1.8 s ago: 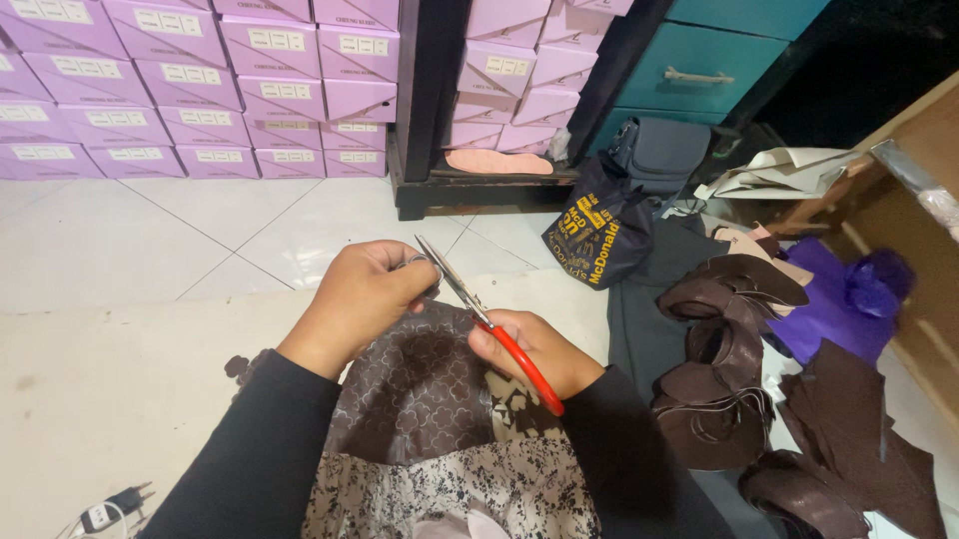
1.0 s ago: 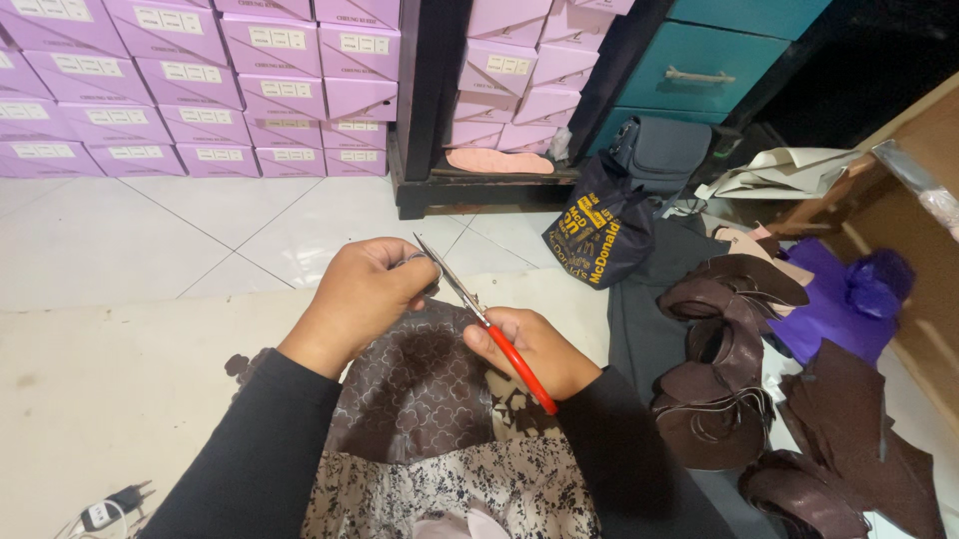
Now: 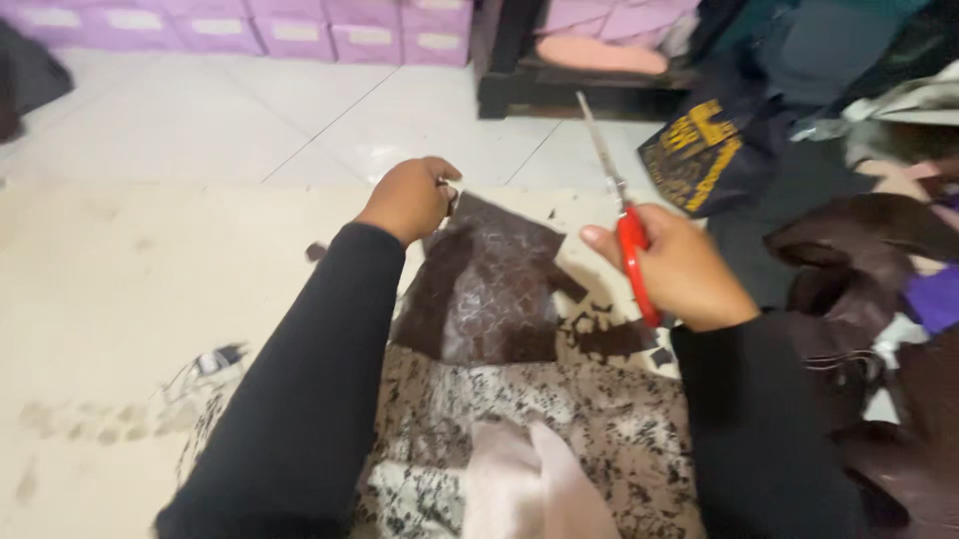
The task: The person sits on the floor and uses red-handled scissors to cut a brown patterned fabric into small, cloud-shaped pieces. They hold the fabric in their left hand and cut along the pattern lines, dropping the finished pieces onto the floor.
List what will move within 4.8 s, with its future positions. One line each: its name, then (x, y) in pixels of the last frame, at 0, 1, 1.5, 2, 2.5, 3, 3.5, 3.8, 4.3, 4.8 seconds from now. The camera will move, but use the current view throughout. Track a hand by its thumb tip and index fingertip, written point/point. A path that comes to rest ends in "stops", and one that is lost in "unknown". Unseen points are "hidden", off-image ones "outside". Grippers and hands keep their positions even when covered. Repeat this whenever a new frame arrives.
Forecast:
red-handled scissors: (625, 207) (614, 239) (613, 236) (579, 191) (599, 171) (579, 186) (530, 201) (538, 208) stops
brown patterned fabric strip: hidden (458, 284) (445, 270) (468, 176) (515, 119) (457, 86) (423, 66) (442, 80) (432, 86) (434, 100)
left hand: (456, 187)/(454, 183) (482, 293)/(450, 278) (451, 285)/(442, 272) (471, 179)/(471, 182) (524, 155)/(530, 163) (500, 149)/(500, 130) (494, 115)/(484, 94) (507, 128)/(490, 104) (514, 133)/(495, 110) (514, 138)/(493, 121)
right hand: (590, 237)/(619, 249) (594, 265)/(639, 267) (597, 263)/(637, 258) (562, 216)/(596, 219) (558, 204)/(578, 197) (542, 201)/(553, 212) (503, 220)/(506, 237) (510, 219)/(508, 232) (520, 221)/(515, 232) (521, 216)/(511, 234)

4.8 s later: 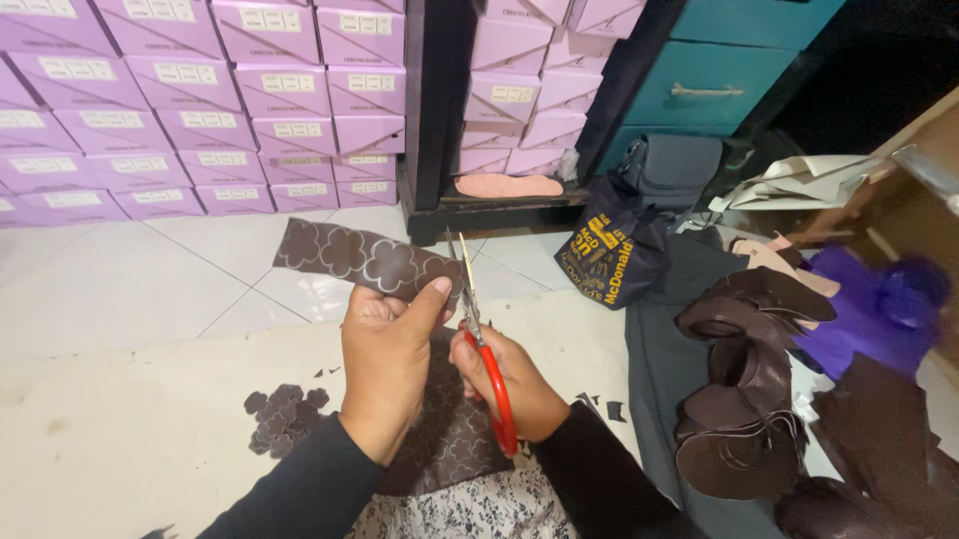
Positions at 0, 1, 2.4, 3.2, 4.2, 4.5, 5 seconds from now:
brown patterned fabric strip: (367, 260) (362, 252) (370, 245) (376, 260) (371, 277) (373, 279) (381, 279)
left hand: (440, 282)/(421, 270) (435, 284)/(421, 266) (431, 284)/(417, 262) (439, 287)/(428, 277) (457, 301)/(459, 306) (461, 302)/(460, 307) (454, 298)/(459, 303)
right hand: (458, 343)/(453, 359) (464, 347)/(470, 370) (465, 358)/(477, 374) (474, 356)/(479, 372) (484, 352)/(481, 371) (483, 358)/(477, 374) (481, 351)/(469, 372)

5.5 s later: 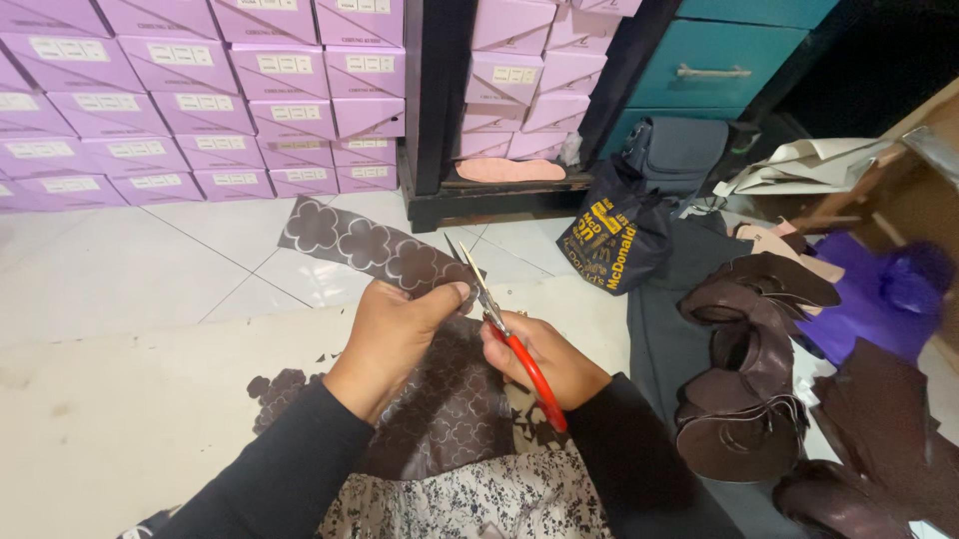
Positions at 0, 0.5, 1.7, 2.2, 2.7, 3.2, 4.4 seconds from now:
brown patterned fabric strip: (376, 250) (385, 263) (396, 278) (382, 268) (379, 259) (391, 234) (446, 244)
left hand: (460, 288)/(466, 285) (461, 282)/(463, 282) (455, 280)/(463, 285) (446, 280)/(451, 286) (443, 279)/(442, 279) (425, 263)/(423, 256) (452, 281)/(432, 253)
right hand: (483, 347)/(490, 353) (489, 329)/(482, 353) (478, 318)/(479, 347) (477, 327)/(485, 356) (478, 328)/(494, 361) (470, 331)/(489, 362) (481, 344)/(492, 363)

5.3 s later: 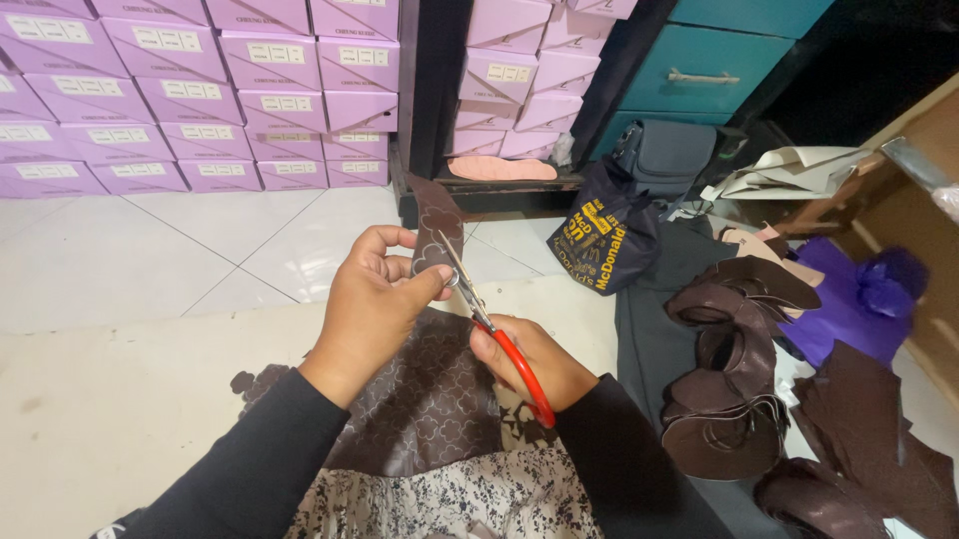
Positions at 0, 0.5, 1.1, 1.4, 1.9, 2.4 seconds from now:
brown patterned fabric strip: (436, 235) (436, 237) (439, 238) (435, 235) (443, 243) (445, 258)
left hand: (443, 273)/(422, 244) (442, 274)/(423, 247) (439, 275)/(425, 247) (446, 281)/(443, 267) (454, 284)/(447, 271) (450, 286)/(440, 276)
right hand: (482, 329)/(490, 364) (472, 336)/(488, 361) (475, 340)/(486, 364) (478, 335)/(481, 361) (486, 344)/(492, 367) (482, 354)/(493, 369)

